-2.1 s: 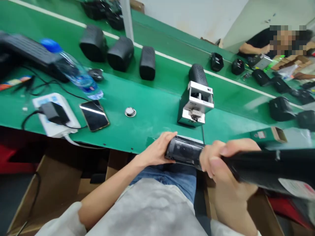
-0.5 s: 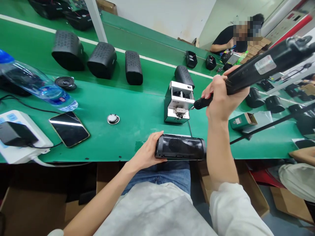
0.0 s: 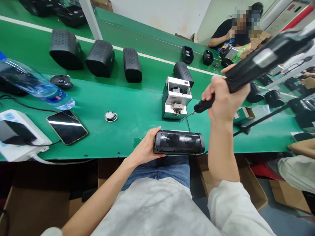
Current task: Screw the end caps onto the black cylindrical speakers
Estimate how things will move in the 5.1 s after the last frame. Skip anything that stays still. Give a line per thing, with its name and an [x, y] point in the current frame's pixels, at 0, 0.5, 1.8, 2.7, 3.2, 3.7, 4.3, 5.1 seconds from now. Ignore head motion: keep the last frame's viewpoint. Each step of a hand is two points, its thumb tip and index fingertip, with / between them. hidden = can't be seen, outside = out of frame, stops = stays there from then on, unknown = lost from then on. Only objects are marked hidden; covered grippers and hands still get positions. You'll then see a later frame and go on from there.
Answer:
black electric screwdriver: [249, 71] [296, 156] [289, 132] [217, 61] outside [305, 100] [235, 61] outside
left hand: [163, 154]/[161, 127] [163, 153]/[160, 126] [166, 132]/[163, 117] [162, 154]/[158, 126] stops
right hand: [210, 70]/[220, 74] [269, 135]/[294, 142] [282, 117]/[250, 108] [198, 58]/[203, 63] [285, 99]/[306, 103] [300, 65]/[292, 57] [208, 57]/[211, 65] [290, 98]/[305, 105]

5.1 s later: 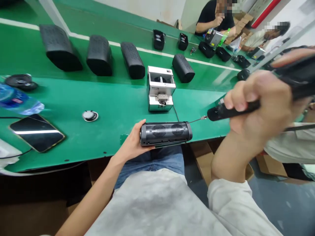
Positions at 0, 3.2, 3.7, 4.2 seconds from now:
black electric screwdriver: [278, 87] hidden hidden [241, 145]
black cylindrical speaker: [166, 134] [176, 64] stops
black cylindrical speaker: [132, 60] [132, 60] [158, 41] outside
left hand: [153, 146]/[146, 120] [156, 40]/[150, 38] [156, 45]/[152, 46] [148, 80]/[139, 68]

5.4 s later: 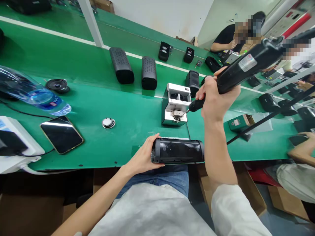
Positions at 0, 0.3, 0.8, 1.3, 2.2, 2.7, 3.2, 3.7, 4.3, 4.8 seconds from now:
black electric screwdriver: [235, 72] [234, 71] [212, 101] [182, 103] [278, 77] [231, 73] [243, 90] [205, 109] [207, 112] [255, 84]
right hand: [207, 72]/[213, 78] [202, 72]/[213, 75] [196, 88]/[208, 84] [149, 106]/[165, 105] [220, 76]/[230, 75] [205, 71]/[210, 75] [213, 83]/[227, 84] [177, 112]/[184, 111] [175, 114]/[183, 117] [224, 71]/[236, 82]

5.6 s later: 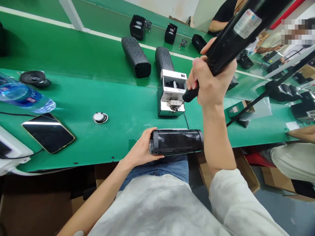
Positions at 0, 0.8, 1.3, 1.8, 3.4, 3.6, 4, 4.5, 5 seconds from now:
black electric screwdriver: [230, 43] [268, 88] [260, 97] [263, 90] [256, 80] [251, 65] [236, 50] [233, 50] [266, 86]
right hand: [198, 48]/[202, 56] [242, 76]/[259, 79] [245, 87]/[265, 81] [234, 87]/[251, 82] [278, 48]/[269, 67] [230, 51]/[239, 61] [201, 46]/[210, 56] [203, 45]/[208, 56] [250, 82]/[268, 69]

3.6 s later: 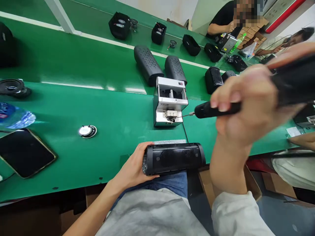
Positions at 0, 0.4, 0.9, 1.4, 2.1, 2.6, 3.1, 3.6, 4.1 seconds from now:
black electric screwdriver: [271, 88] [249, 67] [243, 65] [291, 117] [250, 135] [257, 125] [251, 65] [314, 108] outside
right hand: [241, 68]/[253, 81] [203, 60]/[213, 71] [204, 58]/[210, 68] [266, 106]/[294, 96] [216, 132]/[238, 127] [219, 123]/[235, 120] [204, 60]/[215, 69] [263, 91]/[291, 92] [278, 112]/[300, 113]

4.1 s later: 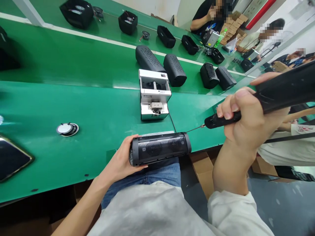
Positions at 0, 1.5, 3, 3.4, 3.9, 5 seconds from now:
black electric screwdriver: [268, 98] [211, 46] [136, 159] [134, 163] hidden [200, 49]
black cylindrical speaker: [160, 148] [161, 147] hidden [171, 148] hidden [162, 148]
right hand: [233, 86]/[249, 85] [168, 47]/[185, 53] [46, 217]/[110, 163] [42, 233]/[119, 167] unknown

